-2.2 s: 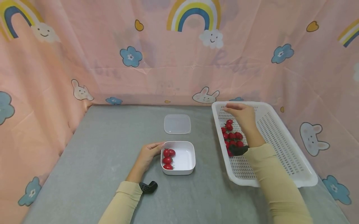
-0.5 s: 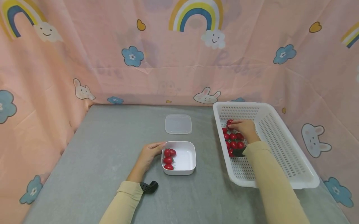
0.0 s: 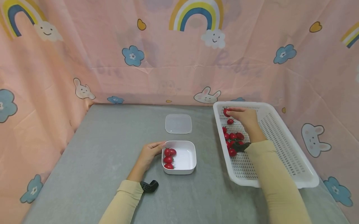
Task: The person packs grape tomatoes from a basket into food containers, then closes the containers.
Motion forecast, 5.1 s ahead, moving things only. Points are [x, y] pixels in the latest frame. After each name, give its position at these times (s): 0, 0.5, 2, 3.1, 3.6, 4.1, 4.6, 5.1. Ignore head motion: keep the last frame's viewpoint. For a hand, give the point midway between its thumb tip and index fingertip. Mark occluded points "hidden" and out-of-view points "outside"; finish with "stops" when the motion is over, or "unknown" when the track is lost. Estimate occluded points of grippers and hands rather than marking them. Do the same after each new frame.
red grape tomato: [227, 113] [217, 111] [179, 146] [178, 149] [179, 151] stops
right hand: [233, 110] [223, 108] [184, 144] [183, 148] [183, 148] [198, 121] [226, 99] [236, 106]

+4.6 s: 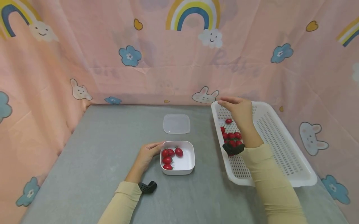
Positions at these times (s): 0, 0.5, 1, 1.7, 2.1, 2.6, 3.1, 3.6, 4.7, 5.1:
red grape tomato: [228, 121] [228, 121] [228, 121] [227, 121] [226, 121] [225, 107] [212, 106] [195, 117] [175, 144] [174, 150]
right hand: [224, 98] [234, 105] [235, 113] [233, 120] [231, 119] [232, 104] [219, 104] [201, 115] [181, 142] [179, 148]

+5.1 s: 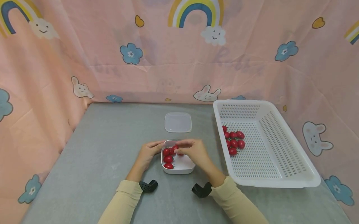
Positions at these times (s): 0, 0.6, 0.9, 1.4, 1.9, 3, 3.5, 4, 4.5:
red grape tomato: [175, 149] [178, 153] [182, 167] stops
red grape tomato: [240, 134] [240, 134] [240, 134] [240, 134] [240, 134] [240, 134] [240, 135] [241, 130] [232, 118]
right hand: [180, 147] [180, 152] [180, 151] [191, 134] [220, 118] unknown

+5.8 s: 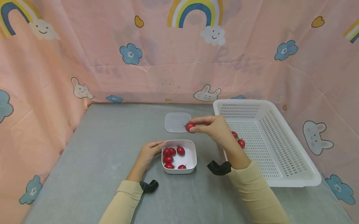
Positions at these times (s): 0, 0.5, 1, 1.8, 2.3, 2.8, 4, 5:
red grape tomato: [190, 127] [181, 141] [176, 154] [175, 160] [180, 162] stops
right hand: [195, 125] [185, 140] [180, 153] [179, 160] [184, 142] [211, 114] [229, 121] [228, 125]

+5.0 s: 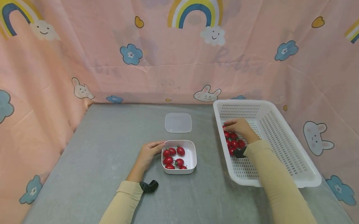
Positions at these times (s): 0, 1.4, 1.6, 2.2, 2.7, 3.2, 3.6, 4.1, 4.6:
red grape tomato: [225, 128] [204, 119] [197, 123] [183, 133] [179, 143] [177, 151] [176, 153] stops
right hand: [228, 126] [210, 116] [203, 120] [189, 130] [183, 141] [180, 149] [180, 152] [180, 152] [184, 142]

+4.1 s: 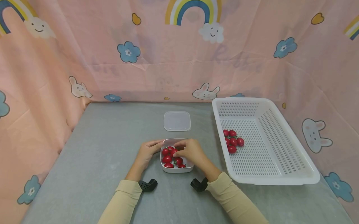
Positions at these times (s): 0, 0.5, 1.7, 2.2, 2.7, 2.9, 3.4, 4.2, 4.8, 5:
red grape tomato: [232, 133] [232, 133] [232, 133] [232, 133] [232, 131] [233, 123] [221, 114] [189, 125] [174, 141] [172, 146]
right hand: [178, 151] [182, 141] [237, 116] [237, 126] [236, 127] [237, 121] [226, 111] [194, 122] [179, 138] [177, 145]

